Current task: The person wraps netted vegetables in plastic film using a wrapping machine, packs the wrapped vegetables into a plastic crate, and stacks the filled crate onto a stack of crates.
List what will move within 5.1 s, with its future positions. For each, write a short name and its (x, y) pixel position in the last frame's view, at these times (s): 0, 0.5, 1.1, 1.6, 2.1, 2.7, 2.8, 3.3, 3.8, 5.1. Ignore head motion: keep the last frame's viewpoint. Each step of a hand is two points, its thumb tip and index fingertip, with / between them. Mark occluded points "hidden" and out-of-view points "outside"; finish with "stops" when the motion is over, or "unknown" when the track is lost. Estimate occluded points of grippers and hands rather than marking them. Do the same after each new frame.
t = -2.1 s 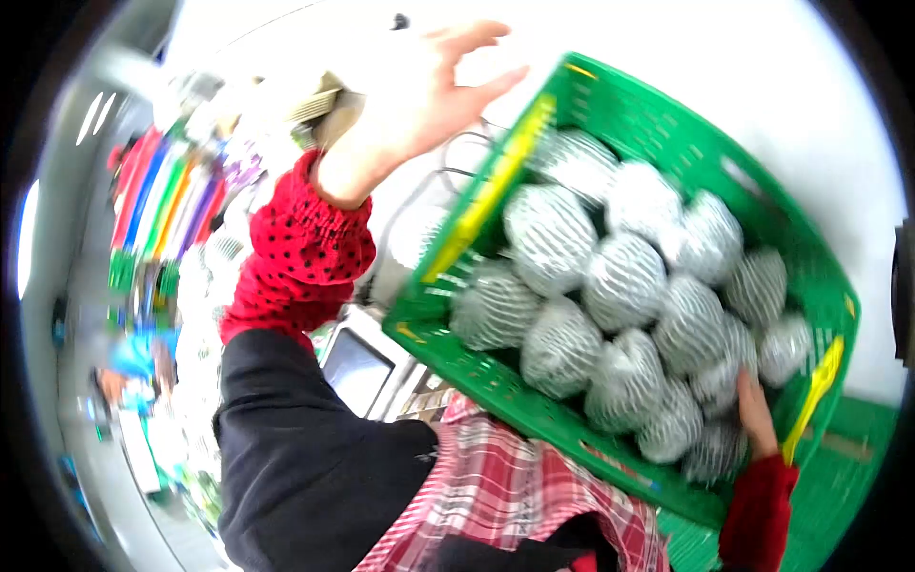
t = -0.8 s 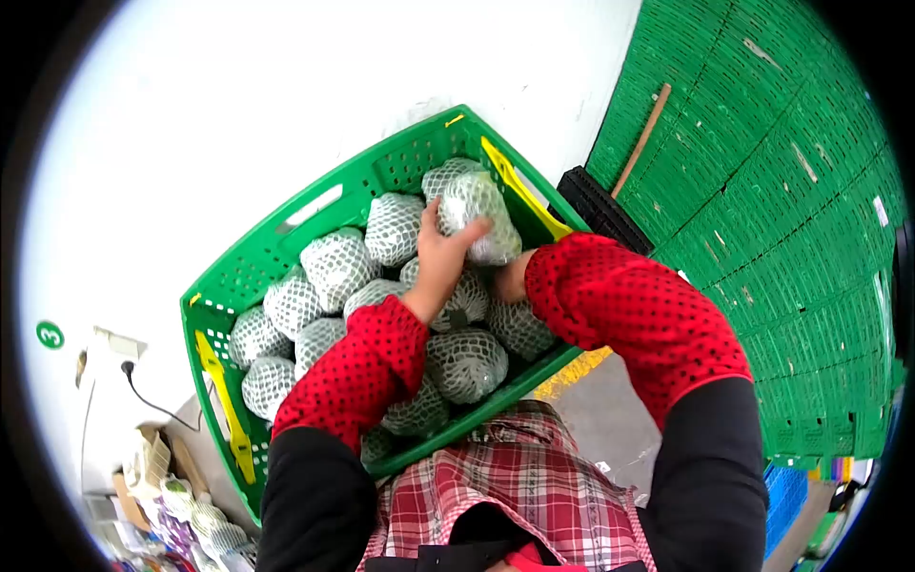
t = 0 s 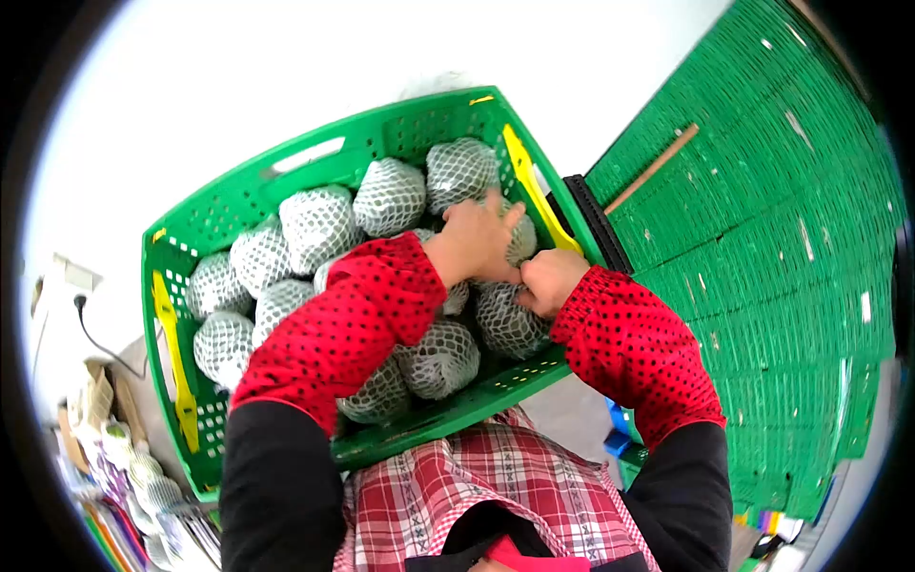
green plastic crate with yellow handles: (365, 286) (365, 286) (389, 302) (400, 262) (412, 222) (453, 229) (462, 231) (522, 170) (517, 165) hidden
film-wrapped netted vegetable: (509, 233) (512, 223) (509, 248) (517, 274) (527, 308) (533, 326) (550, 321) (606, 194) (591, 209) hidden
film-wrapped netted vegetable: (510, 317) (498, 332) (553, 343) (510, 350) (463, 357) (466, 373) (490, 371) (598, 228) (578, 241) hidden
stack of folded green crates: hidden hidden hidden hidden (160, 85) (160, 85) (160, 85) (160, 85) (160, 85) (139, 264)
left hand: (510, 270)/(515, 205) (502, 271)/(498, 216) (161, 336)/(170, 362) unknown
right hand: (519, 304)/(535, 288) (539, 307)/(536, 281) (572, 215)/(563, 197) unknown

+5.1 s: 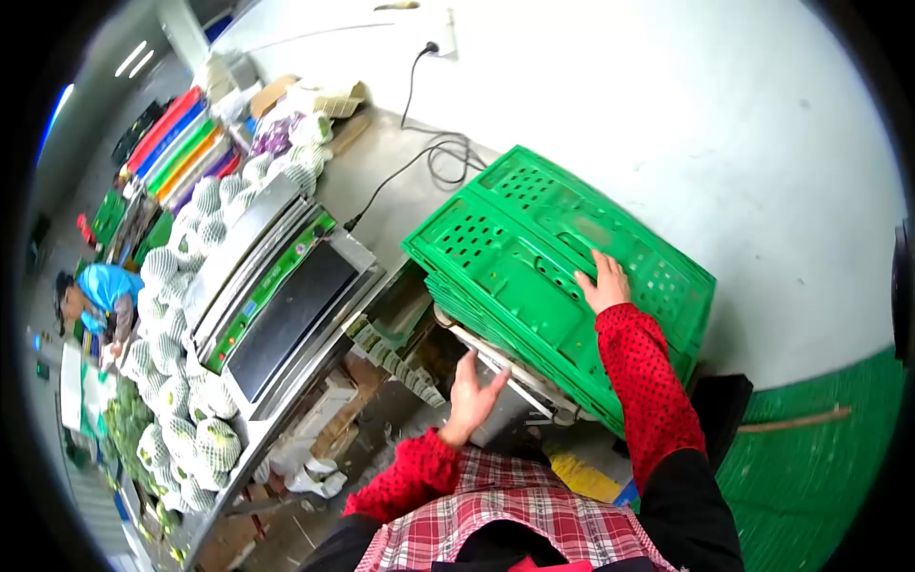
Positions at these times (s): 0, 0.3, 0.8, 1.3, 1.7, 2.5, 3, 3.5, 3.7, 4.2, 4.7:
stack of folded green crates: (565, 279) (548, 273) (556, 275) (541, 275) stops
broccoli in white foam net: hidden hidden hidden hidden hidden (289, 161) (201, 224) (191, 276) (191, 276) (191, 276) (188, 283)
left hand: (505, 372)/(482, 356) (520, 338)/(516, 363) (543, 358)/(544, 390) (325, 319)/(316, 314) (223, 406)/(216, 406) (270, 178)/(257, 174) (194, 244)/(184, 220) (189, 337)/(182, 344) (196, 333)/(198, 349) (171, 295)/(173, 289) (184, 307)/(172, 279)
right hand: (579, 279)/(594, 258) (589, 297)/(606, 270) (597, 300)/(605, 270) (425, 254)/(427, 234) (306, 287)/(328, 272) (301, 174)/(306, 189) (213, 231)/(211, 214) (242, 247)/(255, 241) (246, 264)/(261, 260) (196, 234)/(194, 234) (210, 267)/(191, 263)

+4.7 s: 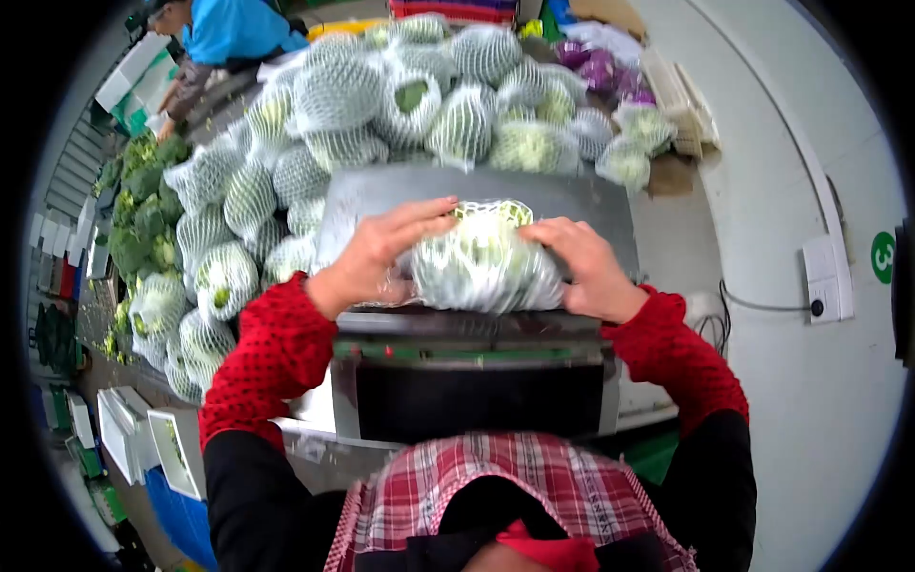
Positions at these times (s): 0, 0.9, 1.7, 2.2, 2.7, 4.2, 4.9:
broccoli in white foam net: (486, 260) (463, 457) (621, 423) (647, 399) (666, 379) stops
broccoli in white foam net: (623, 163) (623, 163) (623, 163) (623, 163) (623, 141) (499, 227) (499, 227)
left hand: (437, 283)/(460, 218) (391, 459)/(389, 462) (611, 439)/(603, 416) (644, 246)/(639, 238) (613, 131)/(593, 106) (358, 323)/(375, 303) (378, 309)/(375, 301)
right hand: (545, 277)/(526, 237) (544, 456)/(542, 468) (665, 423)/(658, 396) (661, 189)/(646, 196) (656, 146)/(647, 133) (586, 296)/(596, 302) (588, 294)/(596, 303)

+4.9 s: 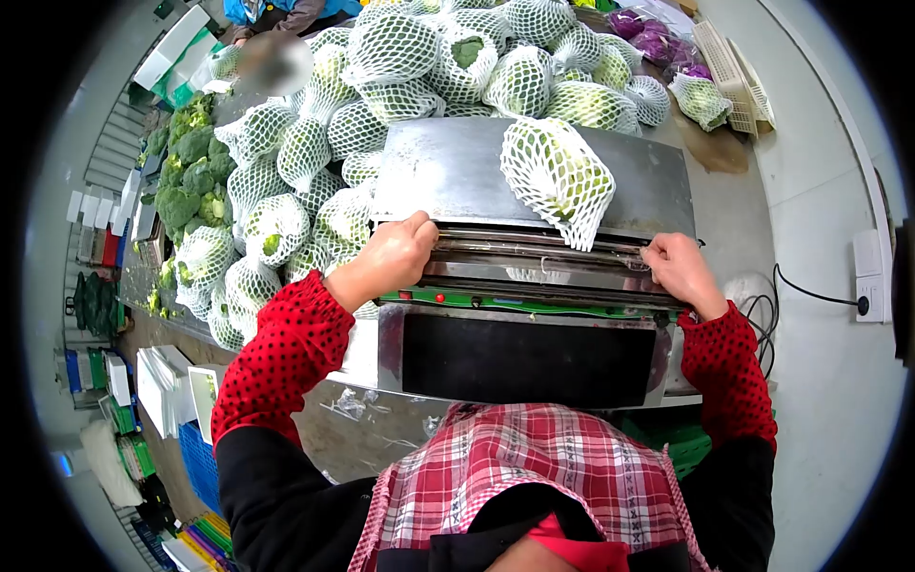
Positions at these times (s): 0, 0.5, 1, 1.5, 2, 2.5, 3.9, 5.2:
broccoli in white foam net: (559, 176) (559, 176) (559, 176) (559, 176) (559, 176) (559, 176) (518, 414) (744, 326)
left hand: (431, 252)/(429, 243) (438, 255)/(438, 246) (478, 262)/(475, 253) (479, 228)/(476, 218) (506, 237)/(506, 232) (508, 59)/(516, 49) (387, 406)/(400, 426) (637, 179)/(624, 156)
right hand: (645, 252)/(652, 263) (646, 253)/(652, 262) (655, 246)/(660, 262) (657, 256)/(660, 275) (661, 265)/(662, 282) (696, 120)/(672, 112) (634, 394)/(621, 414) (756, 304)/(764, 296)

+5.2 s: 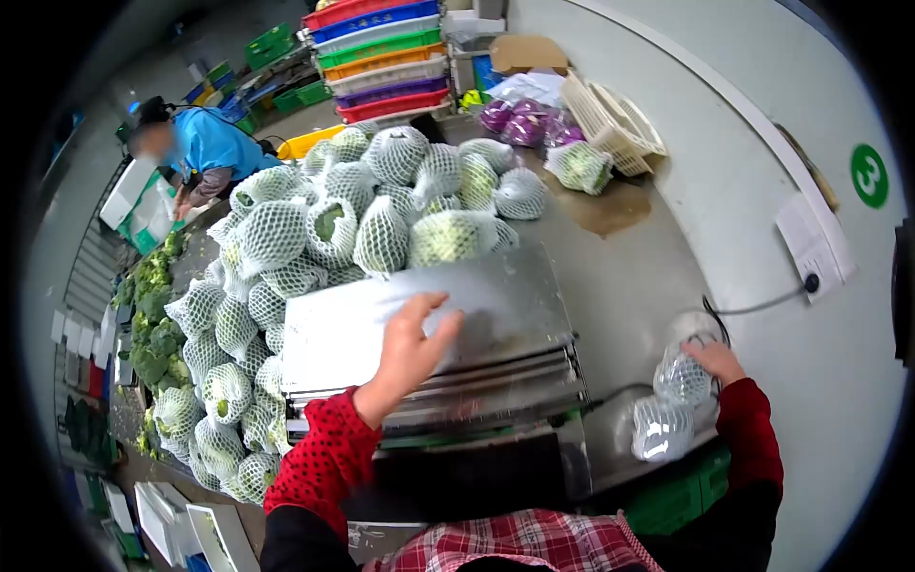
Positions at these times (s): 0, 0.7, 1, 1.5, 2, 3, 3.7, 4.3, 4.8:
broccoli in white foam net: (683, 375) (653, 355) (637, 345) (607, 326) stops
broccoli in white foam net: (455, 237) (450, 237) (466, 196) (362, 343) (326, 359) (382, 465) (410, 481) (401, 497) (452, 542)
left hand: (456, 318)/(445, 298) (427, 255)/(420, 255) (416, 248)/(398, 240) (330, 361)/(340, 351) (275, 457)/(286, 481) (370, 501)/(368, 460) (380, 516)/(372, 495) (307, 509)/(315, 524) (416, 535)/(419, 530)
right hand: (684, 352)/(694, 337) (460, 249)/(452, 214) (491, 176)/(485, 183) (426, 333)/(445, 340) (489, 449)/(496, 472) (456, 473)/(453, 456) (501, 509)/(499, 484) (521, 468)/(520, 474) (457, 540)/(463, 535)

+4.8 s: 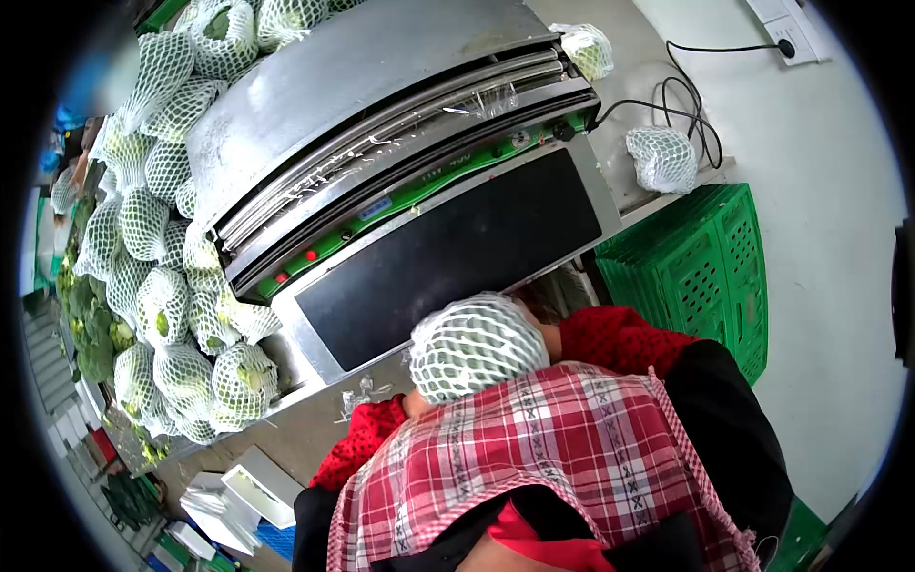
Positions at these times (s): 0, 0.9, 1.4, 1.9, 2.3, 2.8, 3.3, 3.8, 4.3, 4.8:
broccoli in white foam net: (476, 347) (641, 115) (650, 91) stops
broccoli in white foam net: outside outside outside outside (372, 31) (341, 64) (326, 72) (343, 50) (343, 50) (337, 63)
left hand: (435, 355)/(435, 348) (607, 194)/(584, 129) outside outside (339, 32)/(308, 47) (284, 24)/(286, 50) (272, 34)/(288, 66) (285, 201)/(269, 238) (194, 20)/(215, 29) (291, 109)/(269, 55)
right hand: (488, 337)/(490, 328) (677, 110)/(663, 70) outside outside outside outside (341, 7)/(347, 27) (478, 90)/(509, 96) outside (403, 36)/(362, 2)

